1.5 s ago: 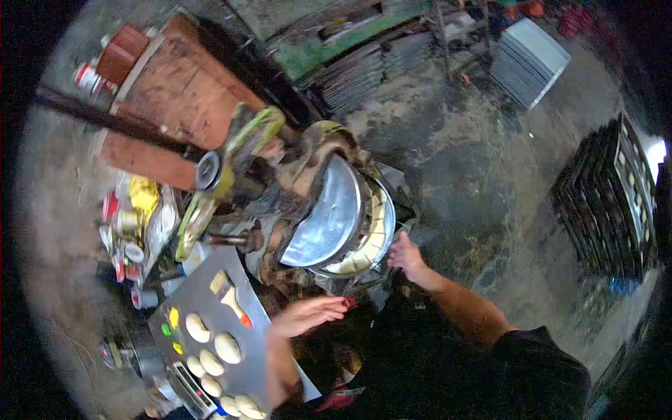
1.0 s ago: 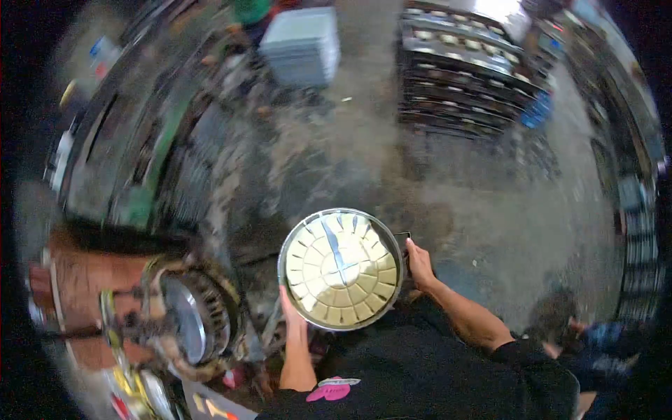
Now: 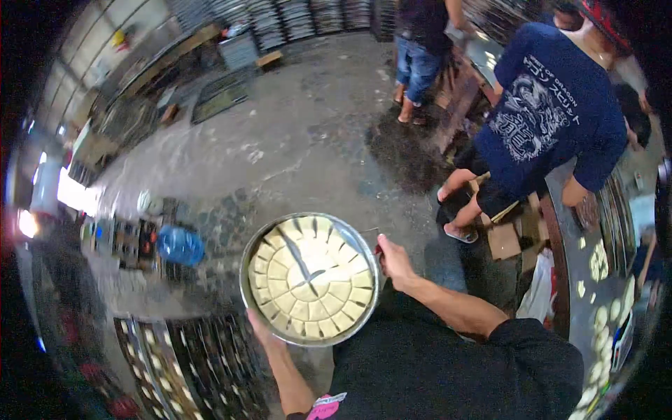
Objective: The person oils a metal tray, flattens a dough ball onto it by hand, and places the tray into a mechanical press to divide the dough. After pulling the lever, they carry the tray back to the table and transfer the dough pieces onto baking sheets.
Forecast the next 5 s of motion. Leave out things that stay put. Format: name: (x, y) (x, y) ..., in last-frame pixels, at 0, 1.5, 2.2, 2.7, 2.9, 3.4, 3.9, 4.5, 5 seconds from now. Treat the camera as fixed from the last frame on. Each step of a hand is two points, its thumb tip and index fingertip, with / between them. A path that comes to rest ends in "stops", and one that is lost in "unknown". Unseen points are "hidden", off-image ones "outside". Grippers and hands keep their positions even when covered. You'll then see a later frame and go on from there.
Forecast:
round metal tray with handle: (311, 279) (458, 257) (540, 150) (518, 160) (521, 161) (535, 157) (539, 140) stops
batch of cut dough pieces: (312, 278) (469, 246) hidden hidden hidden hidden (503, 177) (507, 177) (508, 173)
left hand: (247, 308)/(257, 290) (474, 272)/(496, 242) (529, 132)/(532, 136) (489, 149)/(490, 156) (488, 155)/(484, 151) (496, 177)/(496, 176) (521, 169)/(521, 169) (531, 175)/(531, 172) (524, 198)/(525, 196)
right hand: (378, 236)/(372, 255) (482, 318)/(482, 308) (527, 149)/(529, 150) (497, 161)/(498, 160) (507, 160)/(508, 161) (515, 160)/(517, 163) (538, 148)/(539, 147) (538, 145)/(539, 149) (537, 142)/(539, 146)

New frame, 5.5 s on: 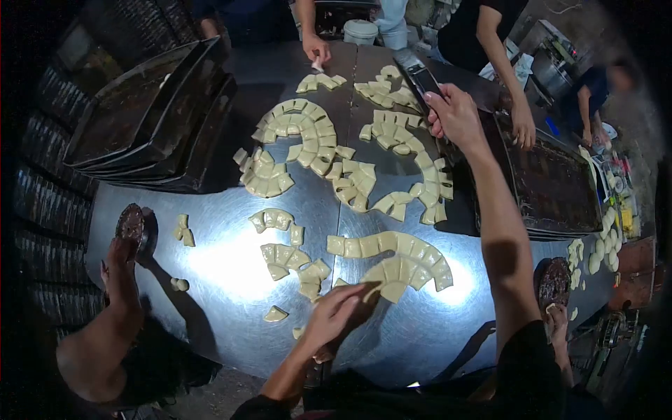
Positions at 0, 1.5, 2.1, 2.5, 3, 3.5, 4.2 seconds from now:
round metal tray with handle: (418, 84) outside (552, 412) (584, 350) (603, 303) (599, 289) (604, 285)
left hand: (357, 300)/(361, 288) (370, 410)/(372, 403) (545, 395)/(543, 399) (592, 342)/(592, 334) (603, 300)/(601, 294) (597, 286)/(595, 284) (604, 275)/(601, 273)
right hand: (424, 96)/(428, 104) outside outside (585, 374)/(582, 376) (615, 301)/(615, 300) (626, 276)/(626, 275) (616, 288)/(614, 287)

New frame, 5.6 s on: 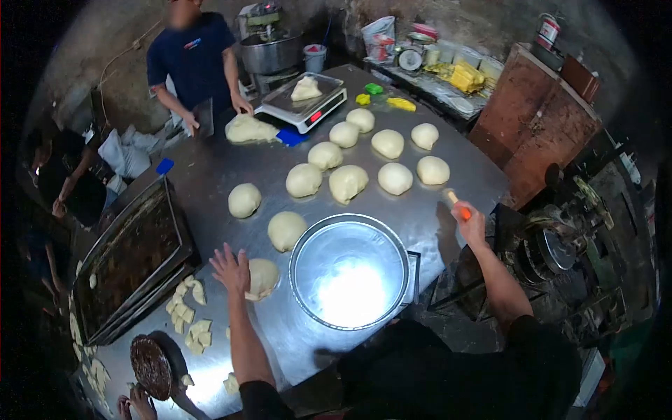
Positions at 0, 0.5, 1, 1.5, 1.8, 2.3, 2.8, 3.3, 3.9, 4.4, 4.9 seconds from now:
pastry brush with orange tip: (457, 204) (485, 184) stops
large dough ball: (259, 278) (290, 278) (449, 213) (452, 221) (451, 223) (445, 213) (449, 217) (458, 204) (444, 212) stops
left hand: (241, 254)/(230, 248) (287, 265)/(274, 268) (431, 223)/(413, 210) (445, 222)/(429, 218) (466, 232)/(459, 210) (452, 228)/(438, 206) (443, 203)/(434, 196) (451, 221)/(449, 215) (473, 253)/(465, 235) (473, 266)/(469, 244) (443, 203)/(436, 183)
right hand: (453, 211)/(455, 207) (484, 195)/(481, 189) (473, 207)/(470, 199) (458, 207)/(457, 206) (436, 229)/(429, 212) (442, 211)/(430, 197) (455, 198)/(457, 196) (478, 215)/(474, 213) (415, 216)/(413, 194) (451, 228)/(448, 208) (441, 198)/(440, 180)

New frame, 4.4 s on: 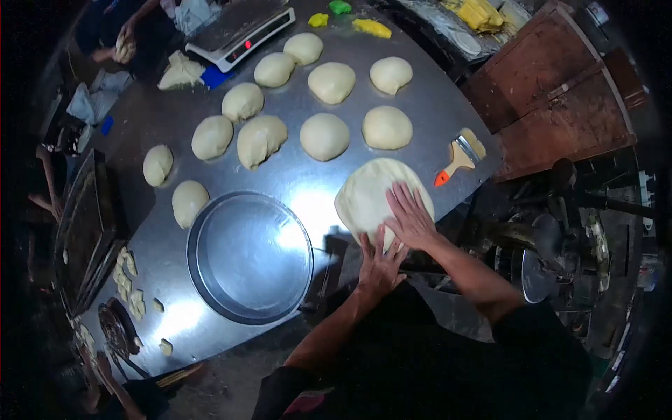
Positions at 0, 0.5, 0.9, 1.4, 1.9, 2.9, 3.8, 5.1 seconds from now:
round metal tray with handle: (250, 257) (250, 257) (250, 257) (250, 257) (250, 257) (250, 257) (250, 257) (263, 279)
large dough ball: (383, 206) (387, 199) (391, 199) (387, 202) (385, 204) (359, 221) (243, 291) (256, 283)
left hand: (404, 277)/(407, 249) (386, 180)/(382, 149) (375, 210)/(366, 176) (405, 269)/(405, 238) (402, 274)/(404, 247) (333, 209)/(327, 205) (222, 273)/(217, 264) (260, 281)/(241, 256)
right hand: (387, 221)/(389, 191) (383, 173)/(389, 146) (402, 191)/(401, 165) (369, 188)/(365, 168) (384, 218)/(381, 192) (390, 203)/(386, 188) (246, 271)/(249, 253) (238, 257)/(247, 229)

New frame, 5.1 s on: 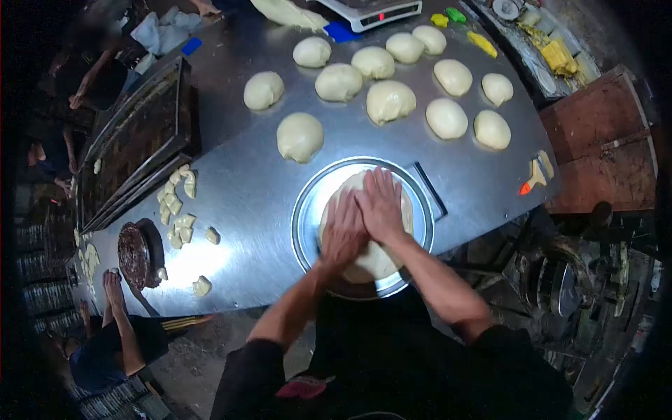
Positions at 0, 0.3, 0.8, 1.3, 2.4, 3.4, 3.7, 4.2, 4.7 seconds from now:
round metal tray with handle: (362, 228) (361, 235) (385, 239) (411, 232) (405, 222) (387, 227) (384, 234) (389, 223) (388, 221)
large dough ball: (365, 228) (364, 231) (382, 235) (415, 228) (408, 224) (387, 225) (386, 236) (390, 224) (385, 220)
left hand: (365, 228)/(356, 198) (350, 241)/(335, 217) (375, 226)/(369, 195) (404, 223)/(400, 190) (398, 206)/(398, 177) (325, 209)/(326, 190) (354, 230)/(345, 204) (328, 198)/(326, 188) (324, 202)/(320, 185)
right hand: (359, 196)/(373, 172) (371, 195)/(377, 173) (383, 222)/(403, 200) (419, 207)/(426, 185) (393, 201)/(399, 178) (370, 203)/(368, 176) (386, 196)/(380, 182) (346, 211)/(350, 180) (348, 206)/(351, 176)

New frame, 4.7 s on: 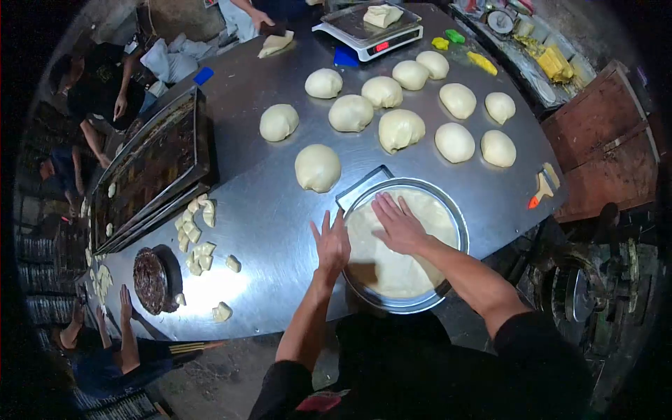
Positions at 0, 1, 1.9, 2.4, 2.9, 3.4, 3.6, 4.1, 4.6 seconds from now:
round metal tray with handle: (404, 245) (413, 252) (426, 256) (431, 248) (418, 256) (413, 251) (405, 252) stops
large dough ball: (402, 244) (412, 252) (425, 255) (429, 248) (416, 257) (413, 251) (405, 254) stops
left hand: (343, 230)/(339, 213) (403, 229)/(399, 203) (416, 238)/(414, 212) (377, 207)/(376, 198) (364, 225)/(365, 209) (363, 223)/(363, 210) (385, 231)/(385, 209) (386, 238)/(378, 210) (395, 232)/(394, 205)
right hand: (366, 232)/(368, 204) (419, 226)/(435, 202) (447, 226)/(451, 207) (394, 225)/(405, 201) (402, 226)/(405, 200) (369, 249)/(365, 224) (403, 227)/(407, 208) (392, 222)/(394, 205) (408, 234)/(418, 206)

